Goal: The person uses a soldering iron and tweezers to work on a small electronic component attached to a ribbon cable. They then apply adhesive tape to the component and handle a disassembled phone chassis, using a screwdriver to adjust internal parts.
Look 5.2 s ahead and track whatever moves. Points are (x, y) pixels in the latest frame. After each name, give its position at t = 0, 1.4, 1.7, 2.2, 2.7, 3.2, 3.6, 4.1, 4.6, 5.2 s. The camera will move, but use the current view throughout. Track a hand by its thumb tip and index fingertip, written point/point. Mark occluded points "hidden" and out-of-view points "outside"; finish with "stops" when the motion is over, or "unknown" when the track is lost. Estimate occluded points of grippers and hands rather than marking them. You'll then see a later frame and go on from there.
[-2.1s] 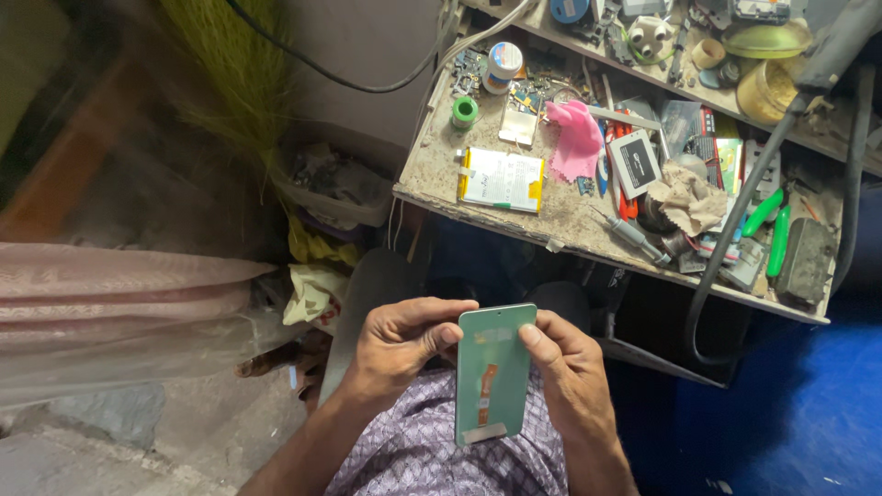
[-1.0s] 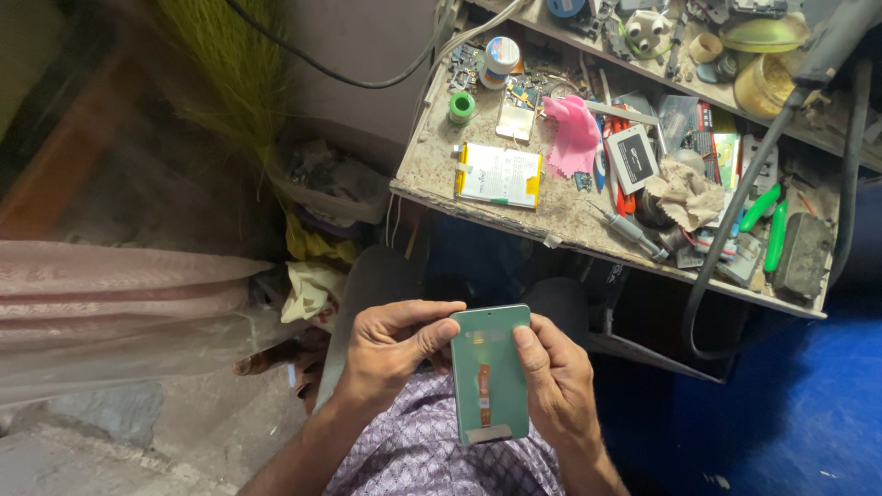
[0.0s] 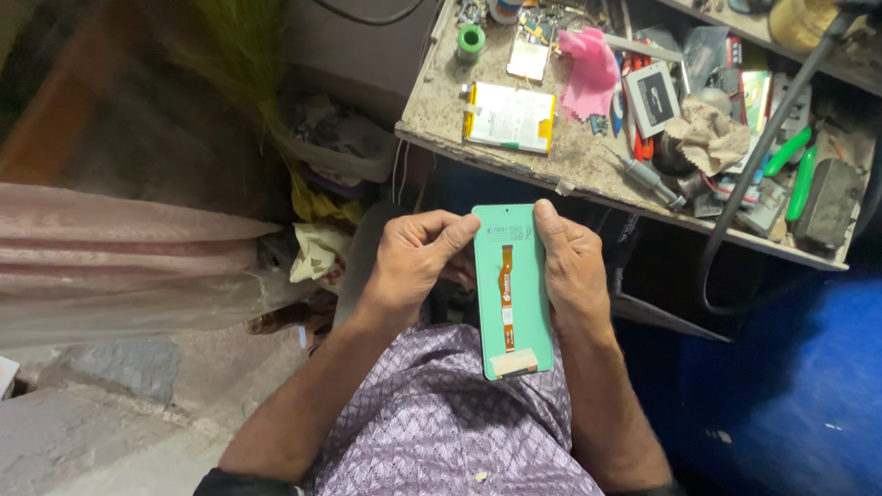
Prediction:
green phone screen panel with orange ribbon cable: (511, 291) (496, 290) (474, 289) (475, 265) (654, 110) (630, 67) (617, 71) (609, 80) stops
left hand: (468, 219)/(482, 238) (452, 250)/(458, 256) (437, 247)/(444, 251) (427, 233)/(436, 234) (427, 238)/(437, 258) (434, 242)/(442, 248) (439, 250)/(443, 255) (441, 258)/(445, 263) (435, 260)/(439, 263) (432, 254)/(437, 254)
right hand: (546, 207)/(512, 229) (529, 233)/(501, 235) (515, 302)/(499, 232) (501, 296)/(487, 299) (659, 158)/(635, 148) (608, 127)/(599, 109) (586, 148)/(592, 118) (590, 165)/(613, 129) outside outside

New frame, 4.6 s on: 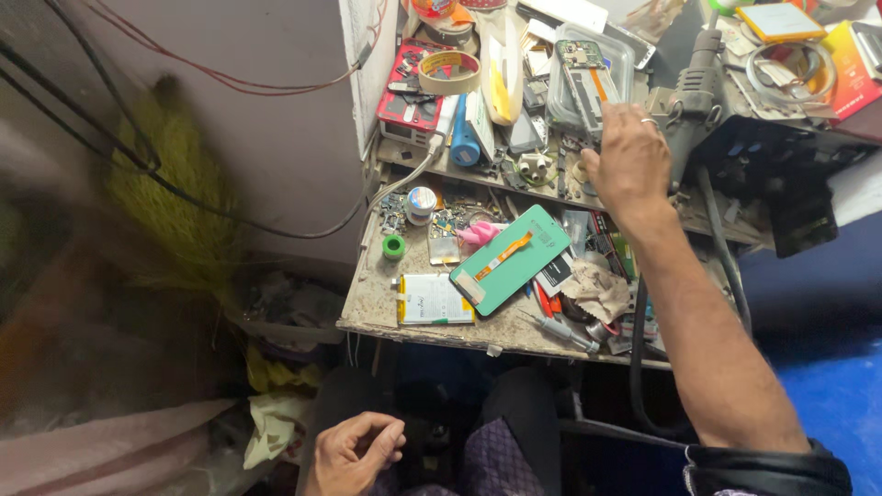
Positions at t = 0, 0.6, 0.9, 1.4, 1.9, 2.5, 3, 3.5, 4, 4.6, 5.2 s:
disassembled phone chassis with circuit board: (591, 85) (605, 53) (521, 214) (453, 437) outside outside (449, 489) (445, 490) (431, 486) (418, 471) (425, 471)
left hand: (397, 427)/(401, 428) (393, 422)/(398, 419) (402, 363)/(420, 349) (418, 395)/(431, 394) (437, 446)/(451, 443) (439, 449)/(448, 438) (441, 425)/(449, 424) (440, 428)/(448, 427) (424, 437)/(432, 429) (408, 436)/(415, 421) (416, 433)/(418, 426)
right hand: (588, 150)/(608, 110) (637, 113)/(643, 85) (575, 285)/(587, 267) outside/(518, 459) (481, 435)/(469, 427) (478, 443)/(466, 434) (549, 405)/(540, 390) (535, 413)/(525, 399) (614, 340)/(620, 327) (625, 261)/(629, 251) (588, 248)/(590, 238)

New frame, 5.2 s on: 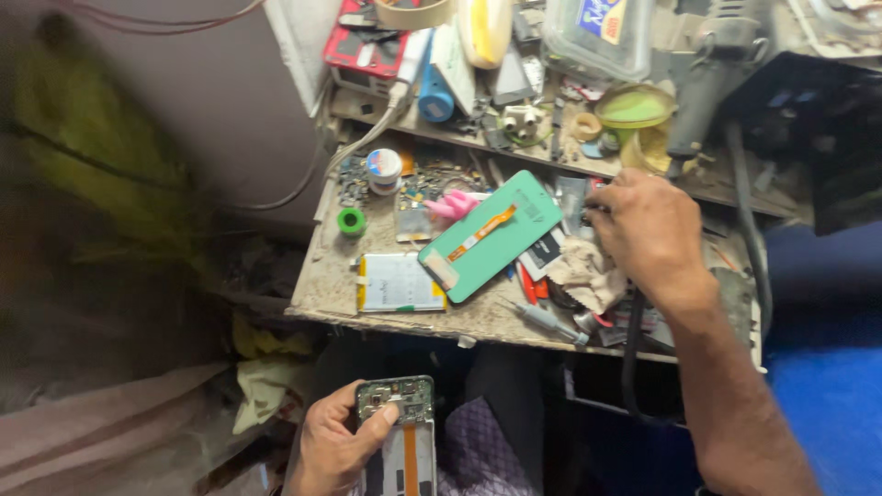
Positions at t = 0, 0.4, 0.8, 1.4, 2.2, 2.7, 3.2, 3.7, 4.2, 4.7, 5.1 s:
disassembled phone chassis with circuit board: (398, 452) (387, 463) (388, 462) (394, 464) (395, 466) (394, 467) (395, 467) (391, 457) (391, 457) (389, 451) (410, 422)
dark spiky clump of tiny screws: (591, 209) (591, 209) (591, 209) (591, 209) (591, 209) (591, 209) (591, 209) (591, 209) (600, 211) (583, 201) (598, 181)
left hand: (392, 412)/(396, 403) (382, 413)/(390, 407) (383, 411)/(392, 406) (390, 415)/(396, 413) (391, 416)/(398, 416) (392, 416)/(398, 414) (392, 422)/(398, 412) (385, 420)/(391, 411) (386, 418)/(391, 405) (385, 413)/(393, 401) (409, 385)/(410, 384)
right hand: (589, 216)/(592, 204) (596, 209)/(615, 207) (613, 210)/(626, 207) (508, 323)/(514, 318) (528, 326)/(532, 314) (563, 316)/(564, 299) (503, 330)/(508, 323) (565, 263)/(568, 264) (584, 218)/(595, 185) (571, 216)/(595, 189) (591, 193)/(616, 171)

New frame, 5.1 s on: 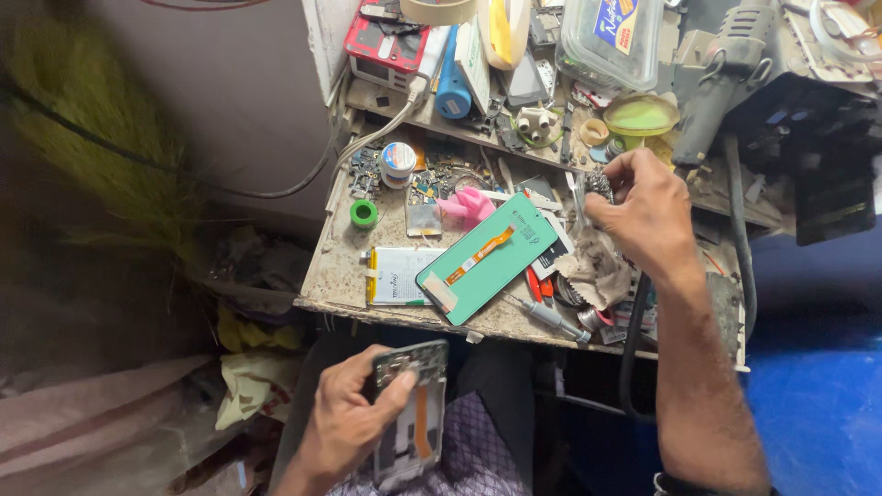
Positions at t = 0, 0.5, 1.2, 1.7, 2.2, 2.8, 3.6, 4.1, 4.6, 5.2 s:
green phone screen panel with orange ribbon cable: (487, 259) (487, 259) (488, 263) (609, 15) (624, 4) (633, 56) stops
disassembled phone chassis with circuit board: (409, 416) (399, 394) (352, 423) (355, 416) (354, 422) (365, 439) stops
dark spiky clump of tiny screws: (598, 186) (579, 202) (582, 207) (582, 207) (582, 207) (591, 203) (614, 166) (511, 267) (481, 280) (481, 280)
gray precision screwdriver: (554, 320) (554, 320) (554, 320) (554, 320) (554, 320) (554, 320) (554, 320) (549, 325) (544, 331) (532, 322)
left hand: (410, 379)/(409, 378) (394, 350)/(395, 328) (344, 387)/(344, 367) (345, 385)/(347, 365) (344, 392)/(346, 373) (356, 402)/(359, 384) stops
right hand: (590, 197)/(614, 178) (574, 212)/(595, 186) (494, 288)/(443, 242) (574, 29)/outside outside (586, 220)/(591, 191) (603, 167)/(628, 147) (501, 286)/(504, 253) (528, 338)/(534, 318) (509, 313)/(520, 300)

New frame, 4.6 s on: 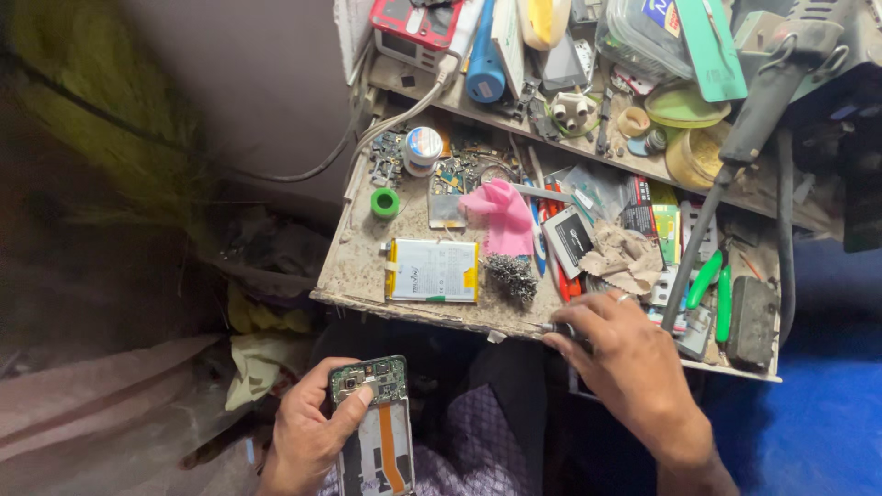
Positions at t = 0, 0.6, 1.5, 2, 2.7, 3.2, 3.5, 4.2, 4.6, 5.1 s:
disassembled phone chassis with circuit board: (373, 434) (377, 435) (410, 431) (411, 430) (404, 436) (401, 439) (399, 441) stops
gray precision screwdriver: (568, 332) (557, 322) hidden hidden (582, 307) stops
left hand: (368, 392)/(371, 376) (370, 395)/(373, 378) (397, 374)/(402, 363) (402, 374)/(405, 365) (397, 382)/(400, 368) (394, 383)/(398, 371) (393, 384)/(397, 372) (390, 388)/(392, 374) stops
right hand: (550, 339)/(558, 318) (531, 312)/(544, 298) (527, 291)/(536, 290) (543, 317)/(549, 311) (572, 328)/(565, 311) (561, 337)/(541, 315) (567, 337)/(546, 313) (571, 332)/(551, 308) (571, 330)/(550, 303) (575, 339)/(555, 317)

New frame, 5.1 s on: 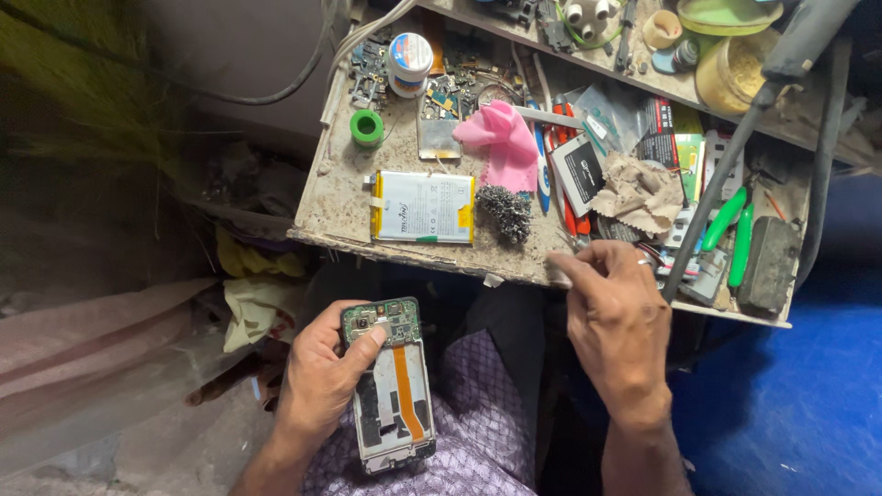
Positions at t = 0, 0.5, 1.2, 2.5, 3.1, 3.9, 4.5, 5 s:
right hand: (576, 280)/(556, 257) (592, 283)/(580, 261) (592, 277)/(578, 251) (546, 234)/(556, 236) (562, 249)/(564, 233) (591, 271)/(574, 251) (587, 275)/(569, 248) (583, 277)/(570, 255)

